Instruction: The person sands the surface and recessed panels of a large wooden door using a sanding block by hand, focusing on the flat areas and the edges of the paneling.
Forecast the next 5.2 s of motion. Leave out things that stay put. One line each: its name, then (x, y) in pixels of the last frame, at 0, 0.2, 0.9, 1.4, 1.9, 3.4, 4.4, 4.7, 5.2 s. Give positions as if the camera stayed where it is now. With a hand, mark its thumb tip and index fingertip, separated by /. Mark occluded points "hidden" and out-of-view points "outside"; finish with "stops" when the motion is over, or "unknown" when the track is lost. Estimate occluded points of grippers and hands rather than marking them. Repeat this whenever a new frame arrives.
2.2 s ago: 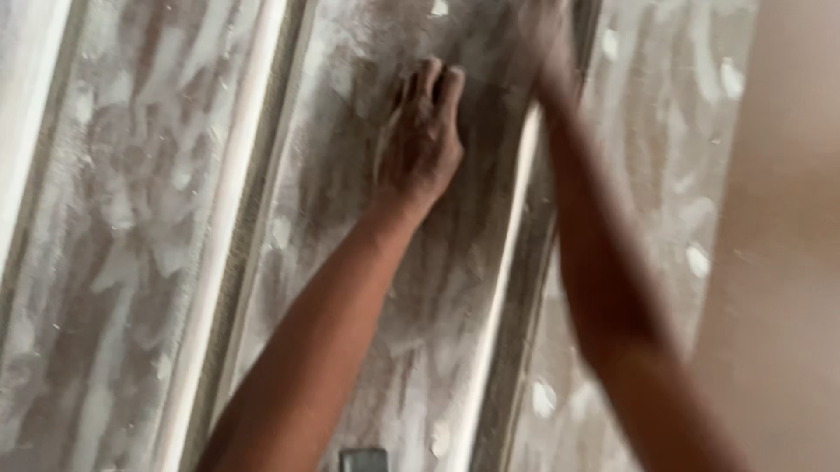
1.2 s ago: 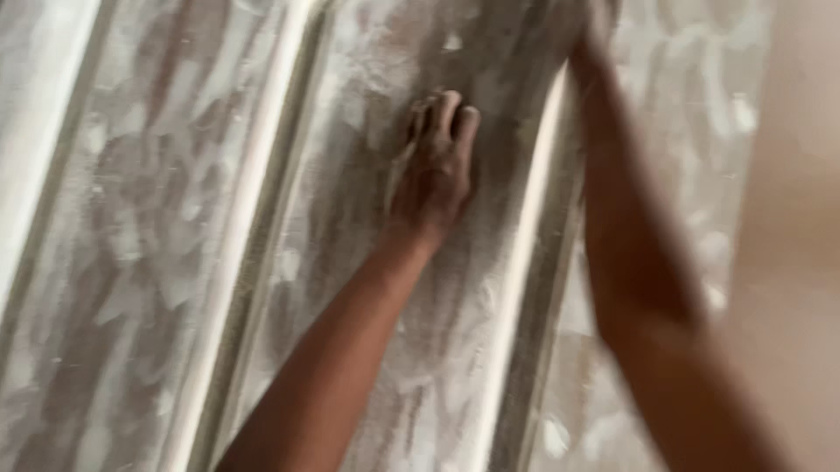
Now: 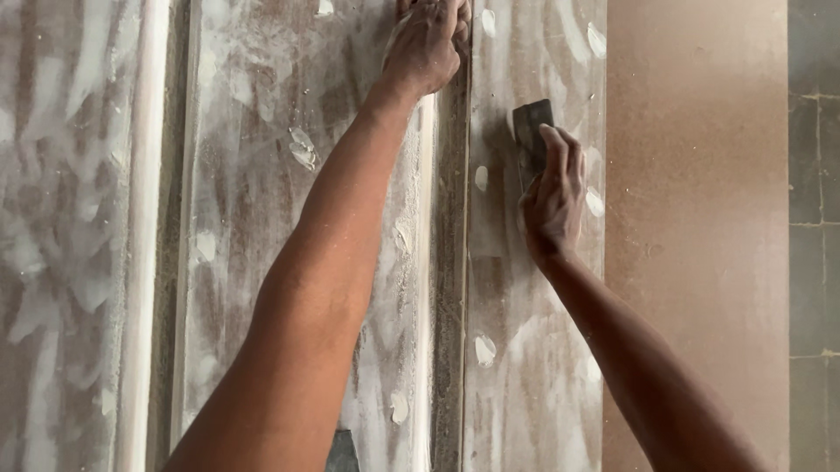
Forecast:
dark rectangular sanding block: (533, 135) (526, 134) (522, 142) (519, 144) (523, 159) (516, 149) stops
left hand: (443, 33)/(465, 2) (451, 35)/(459, 29) (455, 448)/(449, 381) (453, 213)/(459, 182) (442, 339)/(455, 319) (426, 277)/(423, 274) (419, 149)/(436, 151) (450, 234)/(449, 190) (457, 382)/(457, 328)
right hand: (555, 176)/(547, 125) (544, 171)/(536, 126) (548, 181)/(537, 131) (546, 179)/(535, 135) (543, 176)/(545, 125) (546, 178)/(533, 134) (536, 177)/(533, 130) stops

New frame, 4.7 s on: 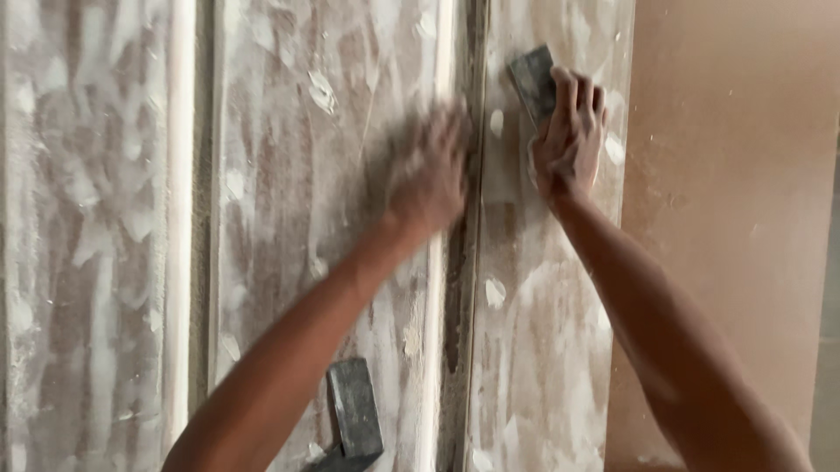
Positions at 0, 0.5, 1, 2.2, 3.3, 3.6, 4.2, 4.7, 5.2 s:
dark rectangular sanding block: (534, 83) (533, 86) (527, 96) outside outside outside outside outside (471, 420)
left hand: (466, 178)/(466, 134) (468, 319)/(470, 269) (459, 157)/(455, 110) outside outside outside outside outside outside
right hand: (561, 120)/(556, 68) (557, 120)/(554, 73) (552, 121)/(550, 83) outside outside outside outside outside (485, 436)/(467, 451)

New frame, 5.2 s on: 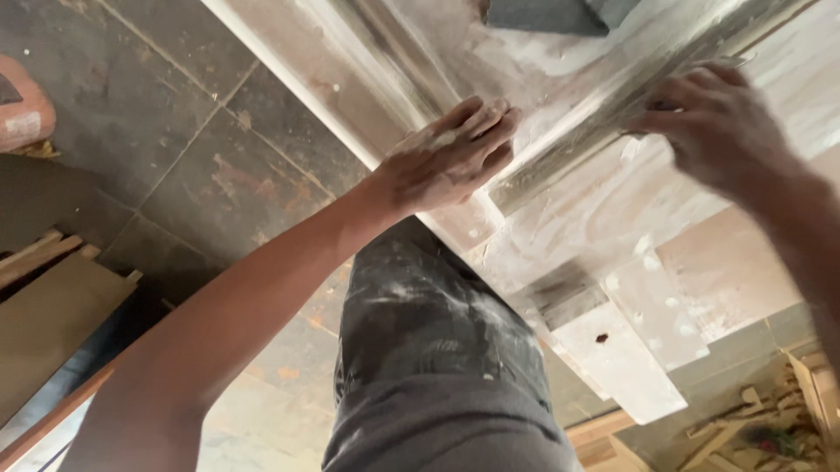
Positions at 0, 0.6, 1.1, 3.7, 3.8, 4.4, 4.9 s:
dark rectangular sanding block: (663, 108) (550, 181) hidden (690, 110) (688, 108) (729, 71) (792, 22)
left hand: (478, 169)/(495, 145) (478, 178)/(503, 148) (484, 171)/(523, 167) (693, 112)/(726, 88) (694, 107)/(723, 86) (743, 62)/(760, 49) (806, 26)/(809, 20)
right hand: (649, 135)/(610, 136) (569, 183)/(531, 186) (616, 166)/(577, 162) outside unknown

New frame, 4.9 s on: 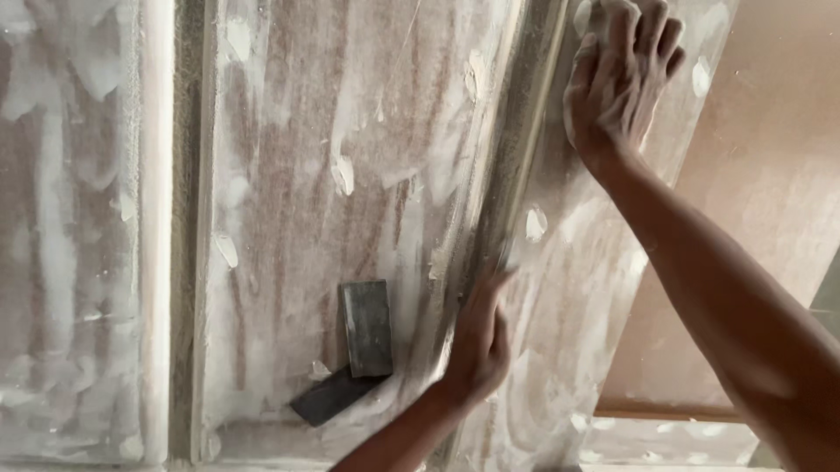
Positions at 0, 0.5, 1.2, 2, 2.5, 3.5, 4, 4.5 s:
dark rectangular sanding block: (503, 262) (511, 225) (524, 169) (556, 22) (541, 53) outside hidden hidden
small crumpled whitish sandpaper: (597, 18) outside outside outside outside outside outside outside
left hand: (511, 264)/(516, 247) (548, 135)/(551, 108) (547, 170)/(540, 112) (577, 17)/outside (539, 99)/(553, 45) outside (563, 32)/outside outside
right hand: (585, 59)/(605, 32) (597, 15)/outside outside outside outside outside outside outside

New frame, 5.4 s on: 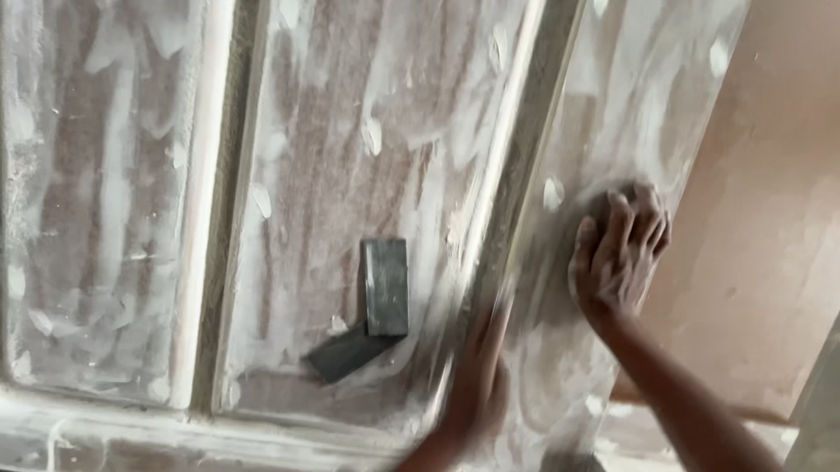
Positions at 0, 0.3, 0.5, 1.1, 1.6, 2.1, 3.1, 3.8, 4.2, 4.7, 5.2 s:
dark rectangular sanding block: (507, 295) (549, 134) (545, 204) (497, 335) (461, 429) hidden hidden (480, 394) (331, 471) (164, 382) outside
small crumpled whitish sandpaper: (630, 199) (617, 203) (618, 203) hidden hidden hidden hidden hidden hidden outside hidden
left hand: (503, 284)/(505, 242) (534, 220)/(536, 177) (534, 254)/(543, 208) (547, 383)/(503, 327) (519, 465)/(467, 424) (608, 179)/(558, 134) outside (445, 422)/(473, 381) outside/(337, 471) outside outside
right hand: (586, 217)/(607, 192) (581, 222)/(601, 198) (586, 224)/(602, 204) (592, 227)/(614, 204) (598, 205)/(644, 186) (635, 215)/(651, 190) (646, 67)/(678, 30) (529, 217)/(520, 183) outside/(324, 418) (110, 402)/(174, 336) outside/(25, 191)

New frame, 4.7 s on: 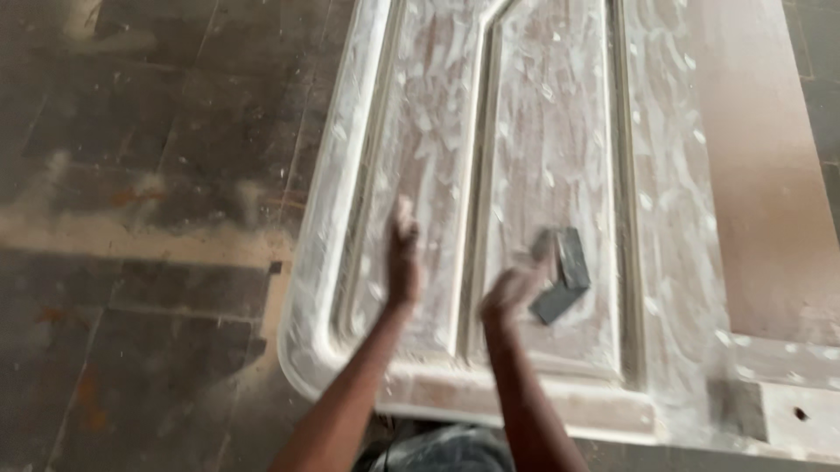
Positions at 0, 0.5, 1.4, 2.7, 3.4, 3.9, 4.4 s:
dark rectangular sanding block: (546, 246) (401, 209) (358, 137) (551, 16) outside outside (603, 21)
small crumpled whitish sandpaper: (404, 212) hidden hidden hidden outside outside outside
left hand: (421, 225)/(408, 203) (363, 211)/(382, 223) (321, 112)/(335, 91) outside outside outside outside
right hand: (518, 262)/(542, 230) (395, 226)/(418, 204) (350, 143)/(375, 124) (547, 23)/(554, 13) outside outside (591, 22)/(599, 23)

